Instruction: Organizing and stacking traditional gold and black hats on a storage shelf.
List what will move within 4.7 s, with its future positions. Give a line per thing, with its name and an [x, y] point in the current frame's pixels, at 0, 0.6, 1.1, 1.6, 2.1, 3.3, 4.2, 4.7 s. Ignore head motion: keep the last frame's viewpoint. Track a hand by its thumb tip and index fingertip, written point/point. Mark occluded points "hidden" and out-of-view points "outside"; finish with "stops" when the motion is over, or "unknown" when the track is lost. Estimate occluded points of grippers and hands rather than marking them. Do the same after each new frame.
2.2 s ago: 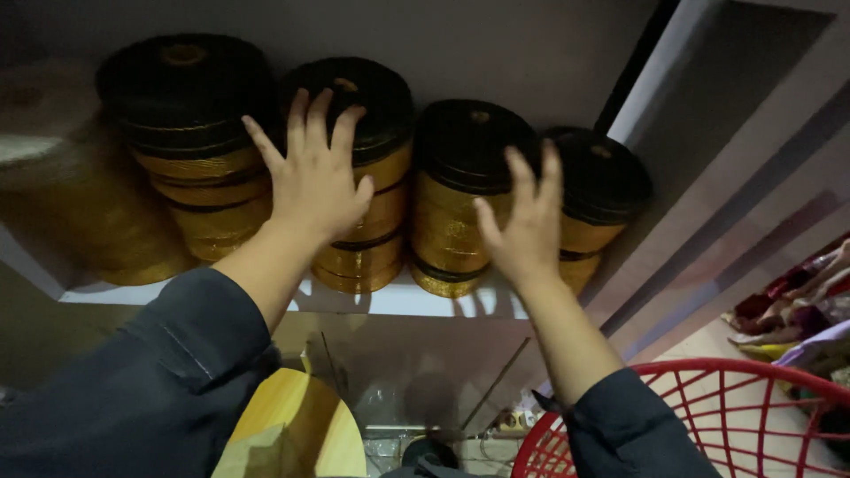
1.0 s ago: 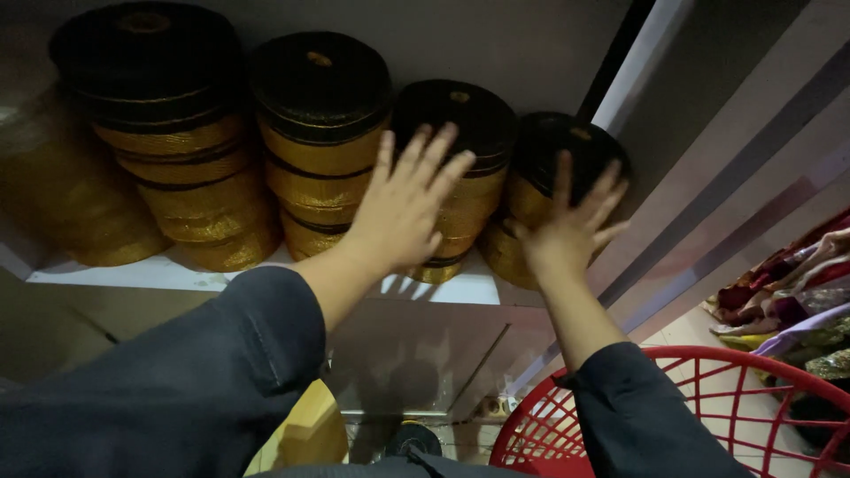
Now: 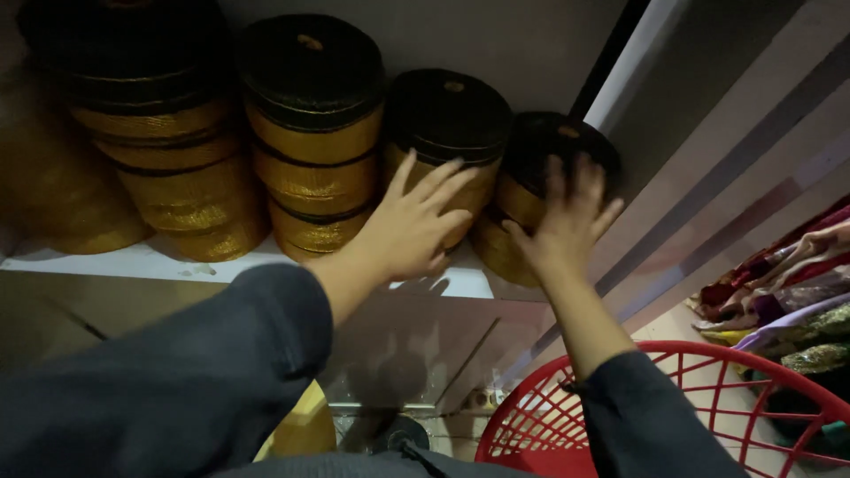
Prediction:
left hand: [443, 261]/[456, 218] [426, 248]/[386, 194] [410, 238]/[381, 186] [372, 211]/[297, 208] [343, 202]/[263, 188] [245, 194]/[144, 188] outside outside
right hand: [506, 228]/[556, 160] [528, 252]/[573, 239] [526, 260]/[581, 251] [425, 243]/[504, 202] [419, 226]/[496, 187] [328, 241]/[299, 176] [195, 252]/[125, 200] [41, 208]/outside

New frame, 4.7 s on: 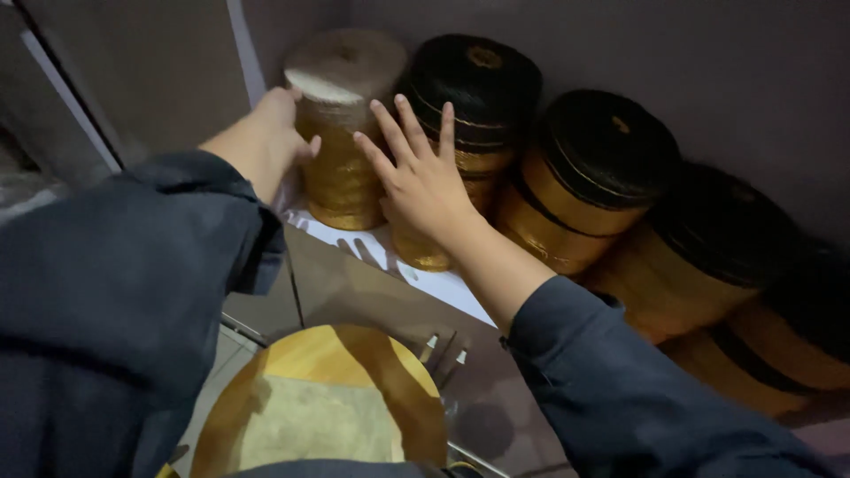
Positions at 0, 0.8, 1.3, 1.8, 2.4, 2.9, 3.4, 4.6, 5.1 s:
left hand: [294, 92]/[293, 101] [338, 52]/[305, 51] [362, 70]/[312, 37] [416, 54]/outside [487, 122]/[457, 39] [496, 135]/[469, 55] [554, 172]/[560, 94] [536, 213]/[473, 196] [538, 236]/[474, 211]
right hand: [387, 186]/[356, 131] [348, 119]/[367, 47] [377, 103]/[386, 75] [428, 97]/[487, 38] [477, 138]/[529, 80] [503, 170]/[559, 109] [546, 190]/[618, 134] [543, 259]/[592, 253] [541, 266]/[579, 263]

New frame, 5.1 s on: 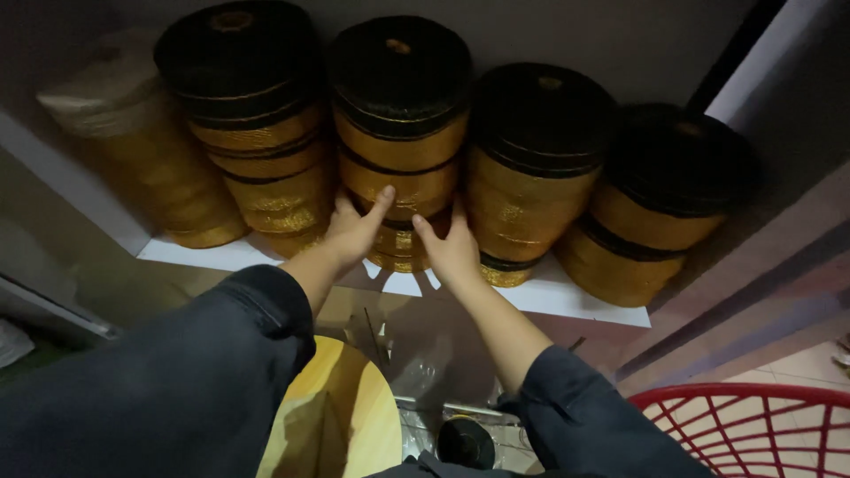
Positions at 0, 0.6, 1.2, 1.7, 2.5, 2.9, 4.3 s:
short stack of black and gold hats: [677, 179] [677, 179] [677, 179] [677, 179] [677, 179] [647, 170] [660, 175]
left hand: [395, 194]/[340, 190] [433, 232]/[405, 258] [506, 243]/[454, 218] [504, 261]/[440, 223] [494, 256]/[438, 217] [494, 256]/[438, 217] [509, 234]/[473, 238]
right hand: [415, 220]/[457, 201] [468, 260]/[522, 258] [486, 265]/[557, 241] [563, 268]/[626, 289] [593, 261]/[696, 231] [591, 224]/[713, 166] [624, 192]/[695, 180]

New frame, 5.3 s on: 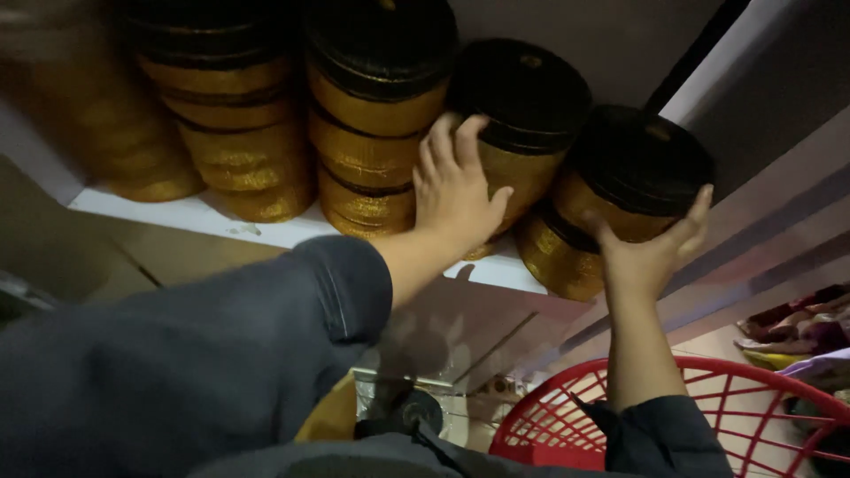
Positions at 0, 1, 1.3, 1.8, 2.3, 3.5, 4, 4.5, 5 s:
short stack of black and gold hats: [635, 175] [615, 167] [611, 166] [626, 182] [633, 207] [697, 254] [706, 288] [721, 280] [709, 260]
taller stack of black and gold hats: [564, 259] [564, 259] [574, 264] [587, 276] [578, 300] [561, 278] [555, 271] [573, 262] [567, 253]
left hand: [501, 189]/[467, 128] [537, 215]/[503, 177] [585, 216]/[523, 188] [610, 241]/[523, 203] [586, 239]/[519, 209] [554, 236]/[572, 238] [564, 255]/[583, 228] [572, 246]/[586, 214] [570, 240]/[586, 210]
right hand: [597, 218]/[706, 187] [606, 215]/[678, 203] [642, 215]/[649, 209] [648, 252]/[634, 244] [673, 290]/[642, 279] [784, 339]/[671, 282] [799, 313]/[724, 281] [803, 321]/[736, 269] [796, 294]/[729, 248]

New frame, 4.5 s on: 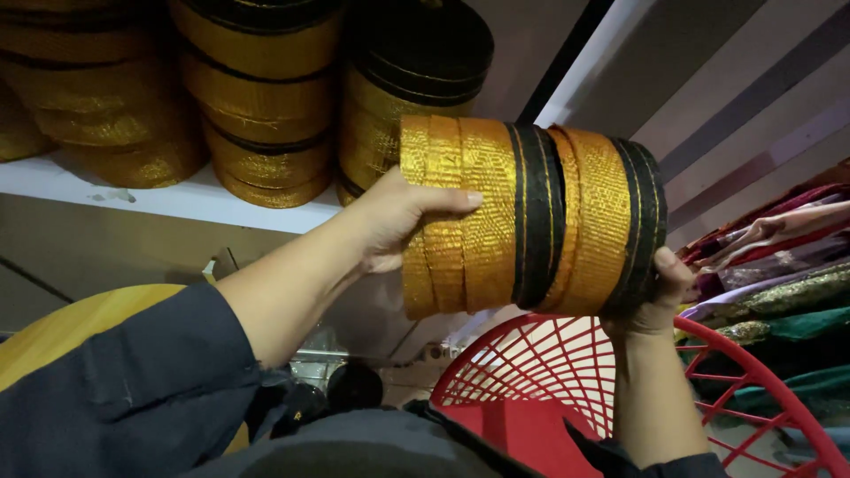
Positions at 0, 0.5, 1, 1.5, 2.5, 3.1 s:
short stack of black and gold hats: [608, 223] [598, 205] [519, 222] [471, 216] [482, 216] [482, 216]
taller stack of black and gold hats: [478, 215] [472, 207] [359, 134] [318, 111] [247, 214] [189, 402]
left hand: [475, 200]/[490, 168] [473, 194]/[489, 164] [251, 100]/[298, 87] [162, 75]/[213, 50] [119, 256]/[156, 213] [128, 404]/[127, 378]
right hand: [667, 252]/[620, 213] [662, 229]/[614, 194] [526, 211]/[560, 167] [440, 214]/[481, 161] [315, 315]/[350, 176] [265, 378]/[241, 332]

